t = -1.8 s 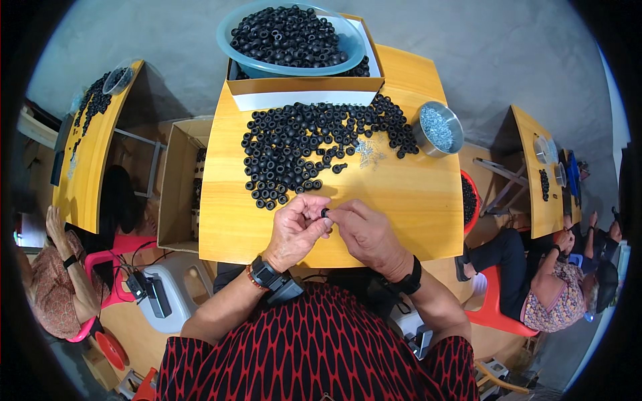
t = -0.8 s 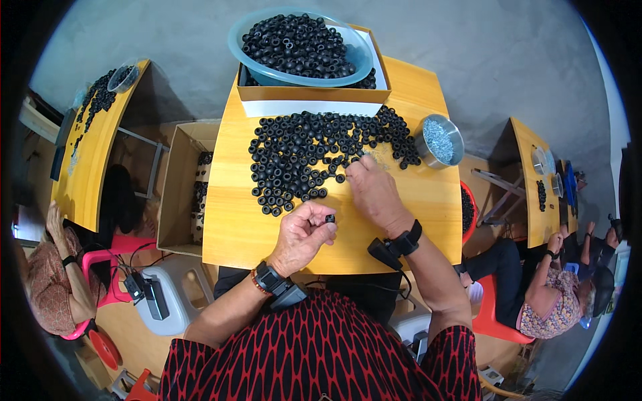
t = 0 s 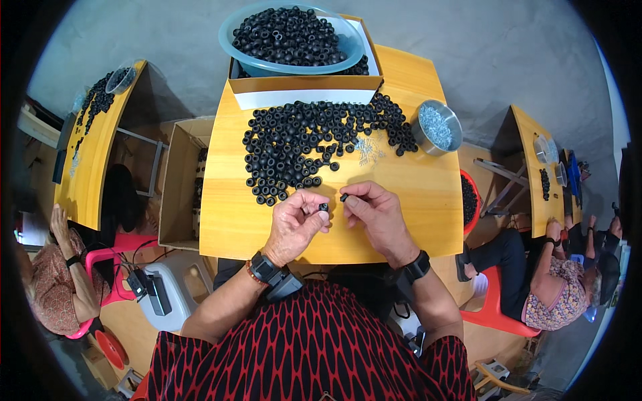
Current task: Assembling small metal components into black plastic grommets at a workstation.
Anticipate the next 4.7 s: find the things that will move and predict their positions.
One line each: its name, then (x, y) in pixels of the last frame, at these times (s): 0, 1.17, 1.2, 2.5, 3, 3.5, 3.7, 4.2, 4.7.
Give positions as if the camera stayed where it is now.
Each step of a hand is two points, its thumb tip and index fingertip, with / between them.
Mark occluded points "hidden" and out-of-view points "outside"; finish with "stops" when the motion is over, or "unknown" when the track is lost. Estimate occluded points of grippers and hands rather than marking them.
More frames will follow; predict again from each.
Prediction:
black plastic grommet: (324, 208) (326, 207) (326, 207) (328, 211) (330, 212) (329, 211) (329, 211) (330, 210) (267, 197)
small black plastic insert: (344, 197) (332, 205) (332, 205) (330, 209) hidden hidden hidden hidden hidden
right hand: (349, 200)/(344, 193) (336, 206)/(334, 203) (336, 206)/(335, 203) (338, 209)/(339, 205) (338, 219)/(333, 204) (323, 227)/(332, 206) (324, 226)/(334, 207) (329, 224)/(332, 200) (323, 224)/(336, 214)

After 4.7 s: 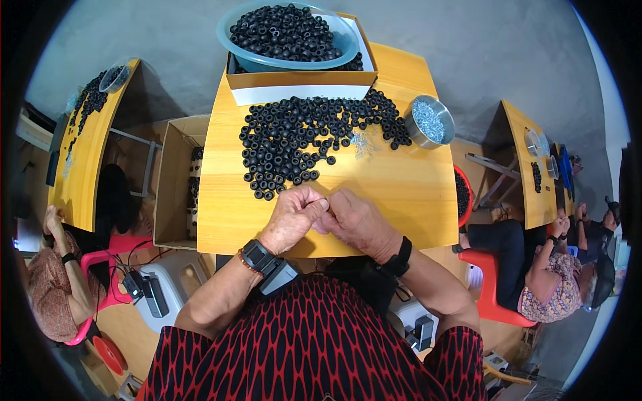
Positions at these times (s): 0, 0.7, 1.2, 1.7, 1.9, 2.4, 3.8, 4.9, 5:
black plastic grommet: (265, 192) (191, 178) hidden hidden hidden hidden hidden hidden hidden
black plastic grommet: (331, 160) (331, 160) (338, 179) (327, 206) (326, 204) (322, 198) stops
left hand: (325, 202)/(326, 208) (186, 180)/(184, 172) (242, 179)/(237, 164) (324, 208)/(325, 204) (324, 208)/(323, 203) (320, 201)/(321, 194) stops
right hand: (321, 218)/(334, 208) (335, 168)/(342, 159) (339, 188)/(344, 178) (365, 186)/(364, 178) (377, 164)/(376, 159) (358, 195)/(358, 189) (333, 203)/(329, 197) (342, 189)/(341, 180) (342, 191)/(338, 184)

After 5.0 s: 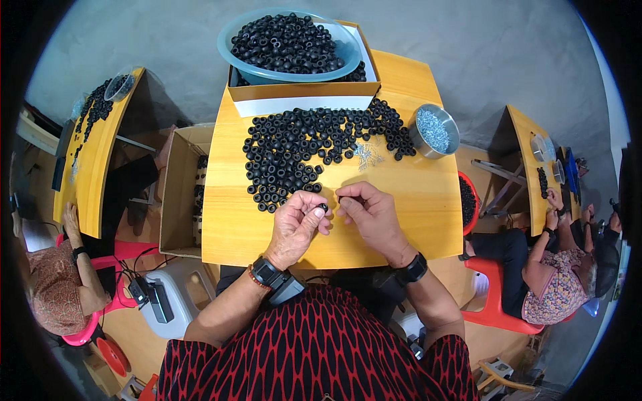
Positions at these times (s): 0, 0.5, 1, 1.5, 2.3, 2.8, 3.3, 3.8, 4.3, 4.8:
black plastic grommet: (322, 208) (324, 208) (324, 207) (323, 208) (322, 207) (322, 207) (326, 208) (321, 208) (321, 211) (220, 180)
small black plastic insert: (339, 198) (334, 202) (328, 204) (326, 206) hidden hidden hidden hidden hidden hidden
left hand: (322, 209)/(322, 202) (322, 209)/(324, 202) (322, 208)/(324, 203) (321, 209)/(324, 205) (320, 209)/(321, 206) (318, 206)/(319, 207) (318, 203)/(322, 205) (324, 210)/(323, 216) (320, 211)/(320, 210) (221, 185)/(218, 177)
right hand: (346, 202)/(342, 196) (340, 205)/(335, 198) (332, 206)/(331, 201) (331, 211)/(328, 203) (328, 211)/(323, 204) (322, 226)/(322, 193) (324, 221)/(327, 199) (326, 218)/(324, 199) (324, 221)/(322, 197) (340, 169)/(342, 162)

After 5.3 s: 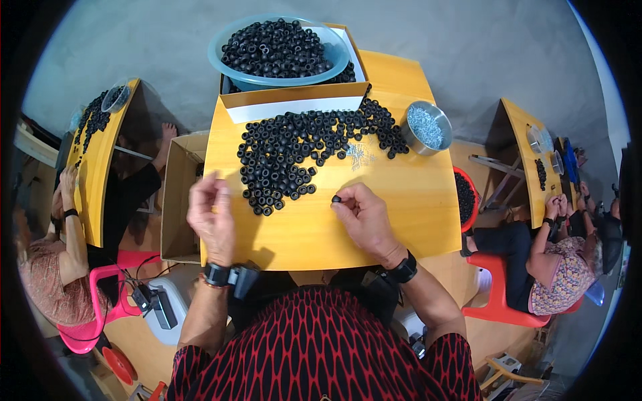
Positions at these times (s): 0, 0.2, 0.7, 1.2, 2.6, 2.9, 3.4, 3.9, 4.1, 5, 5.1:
black plastic grommet: (336, 199) (332, 207) (322, 213) (324, 213) (322, 208) stops
left hand: (226, 188)/(217, 174) (313, 213)/(314, 202) (321, 215)/(321, 208) (322, 217)/(324, 212) (321, 213)/(321, 204) stops
right hand: (335, 206)/(341, 199) (333, 212)/(336, 203) (364, 198)/(363, 189) (376, 163)/(377, 161) (353, 190)/(353, 188) (335, 206)/(337, 204) (329, 203)/(334, 205) (334, 217)/(322, 208) (340, 184)/(336, 177) (332, 177)/(335, 171) (330, 177)/(334, 171)

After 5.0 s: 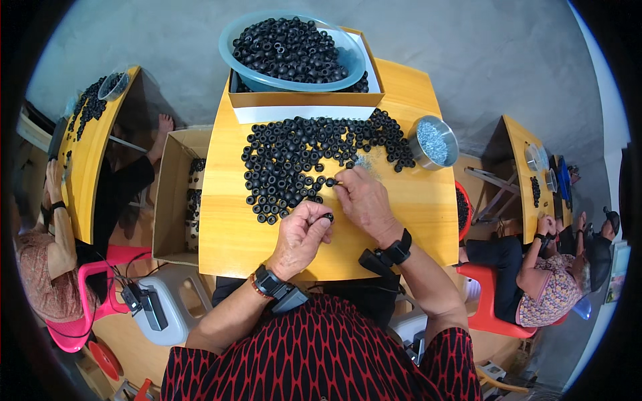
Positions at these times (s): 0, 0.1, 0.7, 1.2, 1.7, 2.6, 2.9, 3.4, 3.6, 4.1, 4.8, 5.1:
small black plastic insert: (331, 182) (330, 181) (355, 213) (346, 206) (342, 212) (335, 211) (332, 213) (331, 215) (331, 214) hidden hidden hidden
left hand: (326, 220)/(329, 215) (326, 221)/(328, 214) (325, 218)/(326, 212) (322, 216)/(323, 213) (324, 217)/(325, 211) (324, 216)/(327, 212) (324, 216)/(327, 212) (324, 217)/(327, 213) (325, 217)/(327, 213) (325, 217)/(328, 214) (321, 208)/(325, 214) (322, 210)/(326, 214)
right hand: (339, 187)/(342, 181) (337, 187)/(342, 181) (355, 214)/(357, 211) (347, 210)/(345, 207) (346, 214)/(343, 206) (340, 217)/(337, 209) (337, 218)/(336, 211) (336, 217)/(334, 210) (336, 218)/(332, 210) (335, 217)/(332, 211) (319, 231)/(328, 210) (322, 228)/(336, 216)

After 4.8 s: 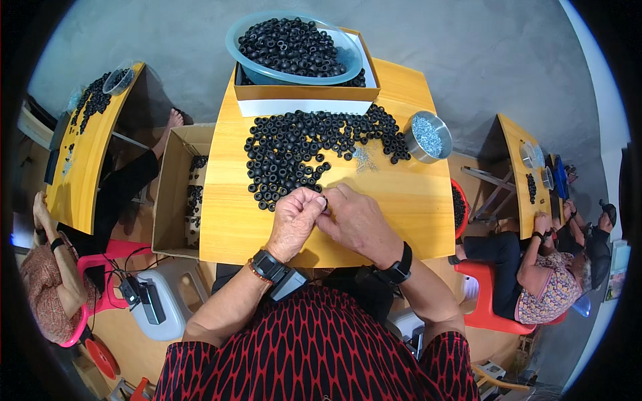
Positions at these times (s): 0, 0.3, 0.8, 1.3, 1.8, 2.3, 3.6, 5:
left hand: (320, 196)/(324, 202) (321, 198)/(325, 203) (325, 203)/(327, 210) (325, 204)/(324, 213) (325, 207)/(325, 214) (325, 205)/(324, 215) (322, 203)/(326, 208) (314, 197)/(321, 202)
right hand: (318, 218)/(327, 198) (321, 216)/(335, 205) (323, 213)/(332, 204) (324, 216)/(336, 209) (324, 219)/(334, 215) (326, 218)/(337, 211) (333, 213)/(330, 202) (324, 216)/(325, 192)

